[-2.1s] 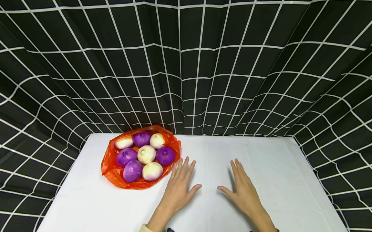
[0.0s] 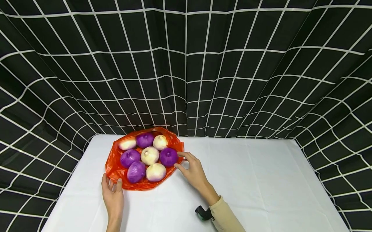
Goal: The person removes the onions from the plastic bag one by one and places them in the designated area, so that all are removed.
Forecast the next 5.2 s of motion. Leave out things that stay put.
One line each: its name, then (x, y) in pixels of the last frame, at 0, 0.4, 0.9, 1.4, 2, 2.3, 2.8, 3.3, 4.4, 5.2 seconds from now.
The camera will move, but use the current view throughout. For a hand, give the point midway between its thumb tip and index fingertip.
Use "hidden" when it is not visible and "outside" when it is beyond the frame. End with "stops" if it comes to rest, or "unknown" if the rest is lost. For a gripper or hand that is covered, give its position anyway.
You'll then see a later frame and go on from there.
purple onion: (169, 157) (169, 157) (169, 157) (169, 158) (176, 152) (182, 149) (195, 143) (200, 145) stops
left hand: (113, 176) (117, 176) (121, 177) (121, 178) stops
right hand: (179, 160) (170, 155) (171, 157) (172, 158) (180, 153) (184, 150) (199, 143) (204, 145) (186, 146) (161, 165)

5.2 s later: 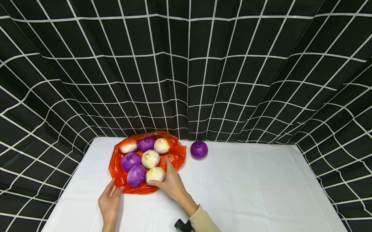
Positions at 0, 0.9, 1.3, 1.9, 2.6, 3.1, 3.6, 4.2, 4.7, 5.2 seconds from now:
white onion: (156, 176) (158, 176) (168, 166) (189, 154) (213, 148) (218, 149) stops
right hand: (162, 168) (160, 175) (171, 165) (191, 153) (216, 146) (222, 148) (224, 148) (222, 144) (193, 142) (168, 153)

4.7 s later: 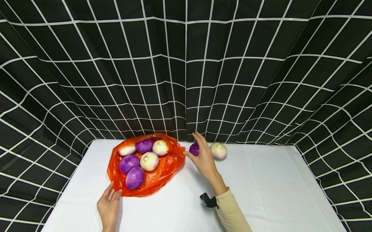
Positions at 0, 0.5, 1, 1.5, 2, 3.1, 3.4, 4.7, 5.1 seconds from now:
white onion: (149, 162) (149, 162) (148, 162) (148, 162) (151, 161) (177, 154) (194, 148) (238, 143) (238, 150)
right hand: (192, 143) (167, 155) (152, 163) (150, 163) (153, 162) (180, 156) (197, 149) (243, 145) (244, 149)

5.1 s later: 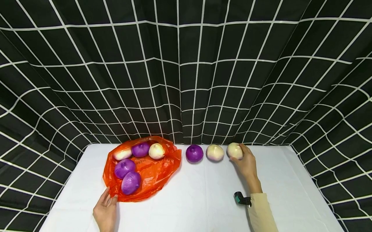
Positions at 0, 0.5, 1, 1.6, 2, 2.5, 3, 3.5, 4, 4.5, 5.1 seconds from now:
purple onion: (131, 183) (131, 183) (131, 183) (131, 183) (131, 183) (131, 183) (131, 183) (131, 183) (131, 183) (137, 176) (150, 174)
right hand: (240, 150) (241, 151) (239, 147) (205, 154) (179, 162) (152, 171) (142, 180) (135, 183) (134, 182) (141, 177) (153, 173)

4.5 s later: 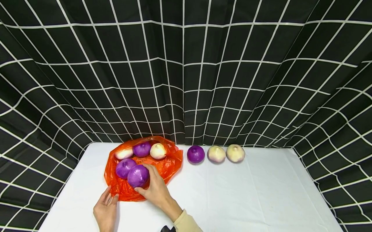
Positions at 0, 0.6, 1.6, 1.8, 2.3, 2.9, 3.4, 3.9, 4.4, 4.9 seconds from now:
purple onion: (138, 176) (151, 174) (188, 162) (197, 158) (218, 153) (242, 150) (251, 150) (258, 151) (254, 154) (253, 153)
right hand: (142, 176) (155, 173) (192, 162) (203, 158) (223, 153) (248, 149) (258, 148) (264, 150) (262, 151) (253, 148)

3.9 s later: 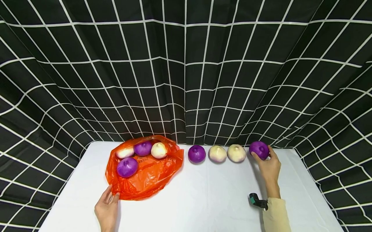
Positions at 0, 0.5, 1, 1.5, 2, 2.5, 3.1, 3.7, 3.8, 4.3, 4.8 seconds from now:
white onion: (159, 151) (159, 151) (159, 151) (159, 151) (159, 151) (159, 151) (158, 151) (156, 157) (156, 157) (165, 159) (180, 163)
right hand: (265, 150) (263, 152) (255, 149) (217, 149) (174, 154) (162, 151) (161, 151) (157, 158) (157, 157) (167, 159) (182, 164)

